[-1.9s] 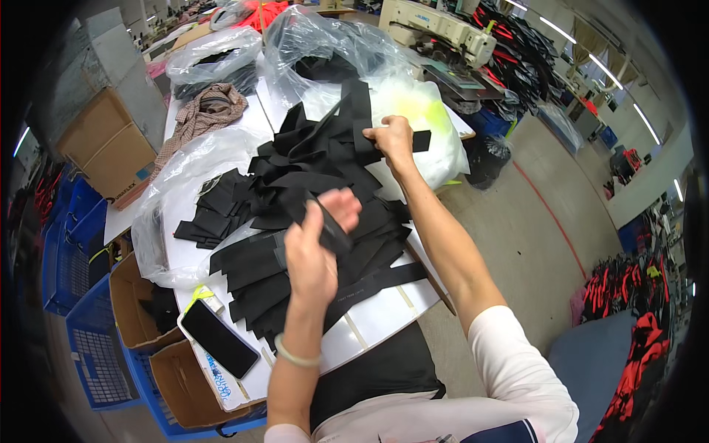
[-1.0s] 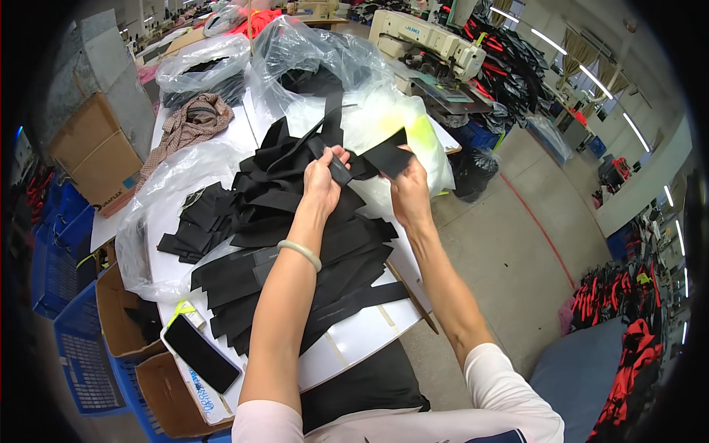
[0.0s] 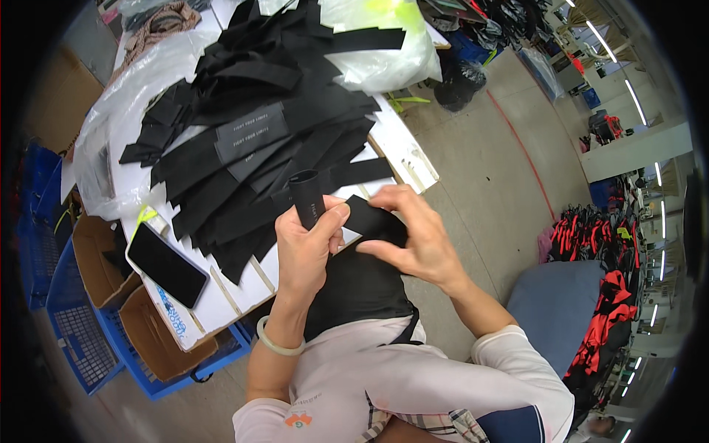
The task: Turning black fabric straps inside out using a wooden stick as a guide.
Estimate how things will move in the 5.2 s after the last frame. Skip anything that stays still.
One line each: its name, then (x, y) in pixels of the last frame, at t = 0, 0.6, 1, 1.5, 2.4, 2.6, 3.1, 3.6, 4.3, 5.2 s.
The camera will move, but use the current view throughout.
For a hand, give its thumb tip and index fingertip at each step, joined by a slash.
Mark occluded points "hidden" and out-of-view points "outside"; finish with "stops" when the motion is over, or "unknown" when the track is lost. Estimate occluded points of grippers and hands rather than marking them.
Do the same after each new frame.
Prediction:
black printed fabric sleeve: (309, 202) (284, 218) (283, 218) (272, 208) (268, 218) (261, 211) (331, 265) (345, 220) (358, 209) (361, 224)
long black webbing strap: (377, 224) (365, 237) (360, 250) (324, 236) (332, 244) (337, 255) (330, 200) (346, 202) (357, 197) (359, 210)
left hand: (343, 209)/(347, 208) (278, 198)/(298, 193) (283, 194)/(300, 189) (295, 191)/(292, 178) (283, 195)/(297, 191) (292, 200)/(299, 195) (342, 279)/(374, 276) (356, 246)/(373, 257) (368, 239)/(376, 243) (366, 253)/(374, 253)
right hand: (370, 233)/(382, 202) (350, 237)/(360, 234) (330, 240)/(339, 238) (313, 246)/(308, 227) (312, 260)/(307, 246) (349, 258)/(342, 231) (311, 156)/(320, 167) (329, 160)/(350, 178) (346, 160)/(347, 169) (351, 156)/(352, 175)

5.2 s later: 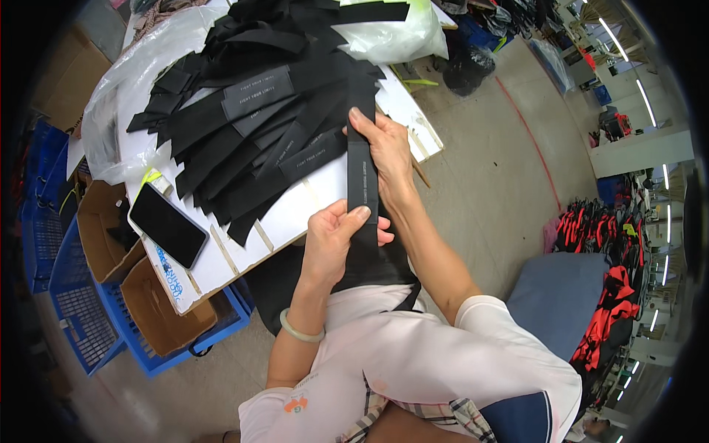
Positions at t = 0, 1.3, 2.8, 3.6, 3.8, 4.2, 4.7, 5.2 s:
black printed fabric sleeve: (362, 183) (339, 159) hidden (273, 100) stops
long black webbing strap: (362, 177) (334, 144) (272, 117) stops
black printed fabric sleeve: hidden hidden (183, 86) (277, 131) (274, 133) (291, 139) (322, 147) (312, 121)
left hand: (366, 209)/(375, 210) (356, 188)/(361, 204) (326, 177)/(324, 176) (264, 142)/(276, 147) (265, 142)/(275, 142) (288, 153)/(290, 145) (316, 146)/(316, 134) (332, 139)/(310, 110)
right hand: (353, 114)/(353, 132) (321, 133)/(321, 140) (184, 89)/(187, 85) (335, 160)/(313, 118) (325, 144)/(313, 103) (339, 138)/(332, 113) (364, 140)/(356, 128) (347, 120)/(336, 103)

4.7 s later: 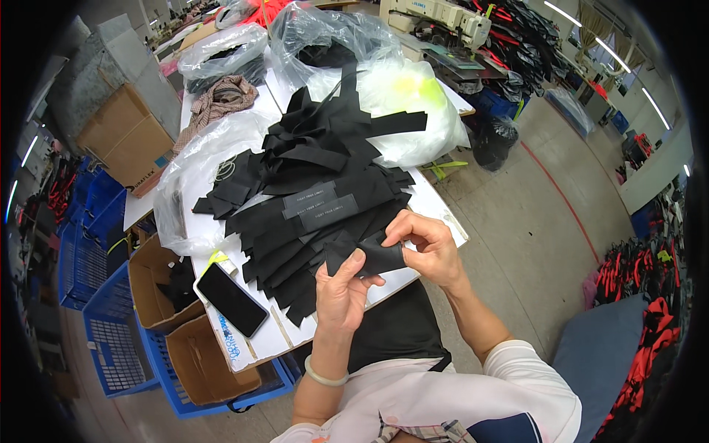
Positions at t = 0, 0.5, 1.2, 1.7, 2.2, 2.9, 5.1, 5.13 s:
black printed fabric sleeve: (364, 257) (356, 239) (351, 265) (331, 216) (335, 227) (346, 247) (336, 245) (339, 247)
left hand: (360, 256)/(359, 247) (371, 252)/(354, 230) (342, 262)/(346, 259) (329, 245)/(331, 241) (321, 230)/(330, 225) (332, 244)/(332, 254) (334, 261)/(332, 261) (334, 263)/(332, 260)
right hand: (395, 251)/(388, 243) (381, 239)/(372, 228) (349, 257)/(362, 268) (350, 243)/(348, 231) (348, 222)/(348, 191) (352, 257)/(344, 235) (353, 247)/(348, 239) (355, 249)/(349, 240)

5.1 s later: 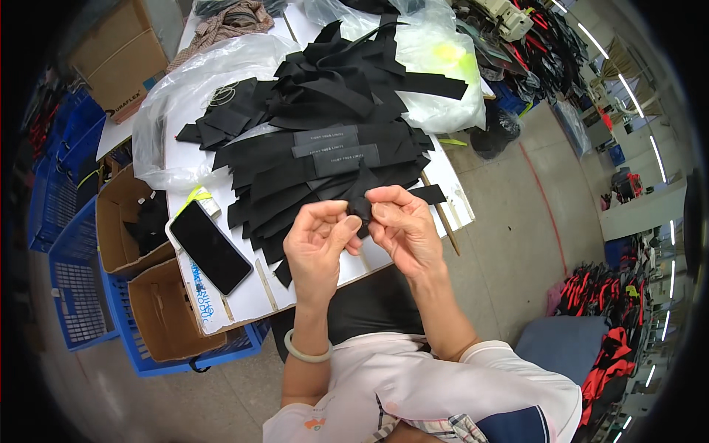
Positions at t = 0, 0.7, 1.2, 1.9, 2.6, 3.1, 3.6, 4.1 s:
black printed fabric sleeve: (360, 199) (369, 232) (357, 239) (367, 220) (371, 221) (375, 225) (360, 234) (357, 246)
left hand: (353, 218)/(349, 213) (354, 242)/(357, 235) (346, 246)/(344, 250) (352, 232)/(363, 214) (345, 247)/(357, 218) (340, 238)/(354, 220) (323, 218)/(346, 197) (333, 220)/(357, 240)
right hand: (379, 205)/(372, 193) (378, 243)/(385, 219) (364, 247)/(377, 225) (392, 235)/(397, 201) (385, 220)/(398, 198) (388, 238)/(377, 219) (364, 259)/(359, 274) (353, 259)/(365, 300)

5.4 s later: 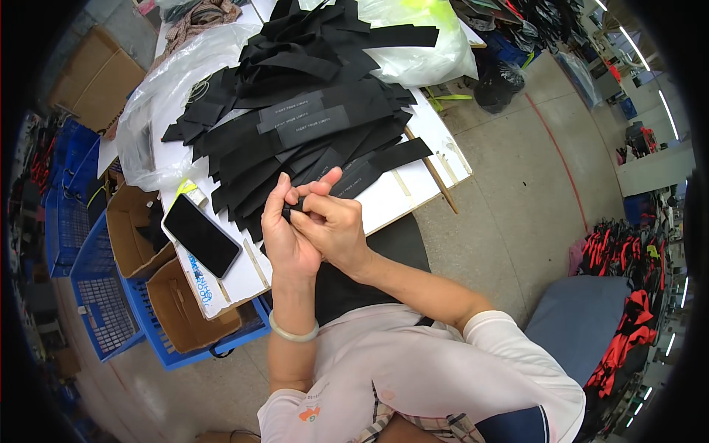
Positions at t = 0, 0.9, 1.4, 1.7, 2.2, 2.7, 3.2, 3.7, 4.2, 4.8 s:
black printed fabric sleeve: (296, 207) (264, 196) (242, 191) (240, 192) (310, 148) (262, 144) (229, 60) (197, 125) (177, 144) (221, 148)
wooden stick: (431, 169) (431, 169) (431, 169) (436, 163) (478, 176) (373, 204) (329, 131) (310, 194) (282, 194) (277, 154)
left hand: (280, 178)/(291, 207) (274, 170)/(280, 199) (262, 168)/(269, 204) (223, 157)/(238, 188) (290, 119)/(309, 146) (281, 118)/(294, 158) (192, 130)/(258, 83) (206, 97)/(223, 141) (175, 129)/(203, 165) (255, 124)/(266, 170)
right hand: (298, 209)/(309, 215) (297, 216)/(283, 203) (290, 223)/(275, 211) (421, 173)/(423, 160) (497, 242)/(494, 232) (434, 252)/(428, 228) (419, 220)/(413, 190) (373, 252)/(366, 225) (360, 254)/(346, 229) (372, 225)/(358, 197)

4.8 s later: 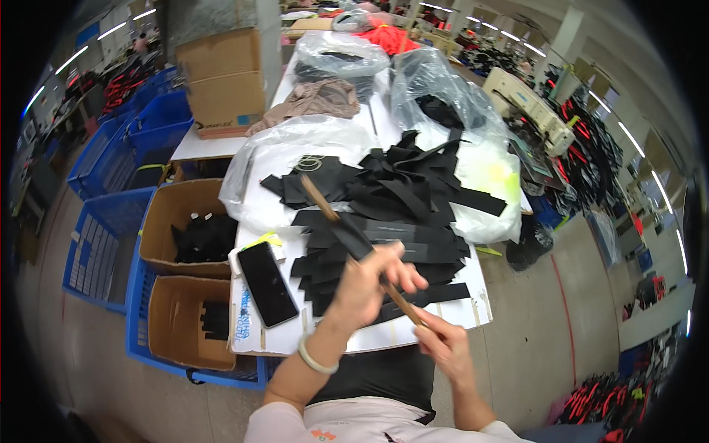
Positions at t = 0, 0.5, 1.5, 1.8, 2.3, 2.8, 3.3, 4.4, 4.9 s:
black printed fabric sleeve: (352, 240) (355, 242) (427, 265) (431, 293) (414, 262) (425, 291) (434, 319) (408, 284) (329, 327)
wooden stick: (371, 260) (384, 287) (420, 281) (416, 293) (478, 347) (471, 295) (472, 306) stops
left hand: (385, 238)/(379, 274) (358, 230)/(398, 244) (399, 229)/(417, 224) (416, 272)/(422, 252) (395, 236)/(393, 238) (415, 265)/(419, 261) (429, 333)/(430, 299) (392, 277)/(396, 256) (329, 310)/(354, 310)
right hand: (419, 338)/(415, 315) (425, 349)/(426, 330) (454, 346)/(454, 328) (454, 350)/(442, 337) (492, 388)/(485, 382) (473, 309)/(477, 296) (438, 319)/(446, 312) (431, 290)/(428, 296) (467, 144)/(464, 152)

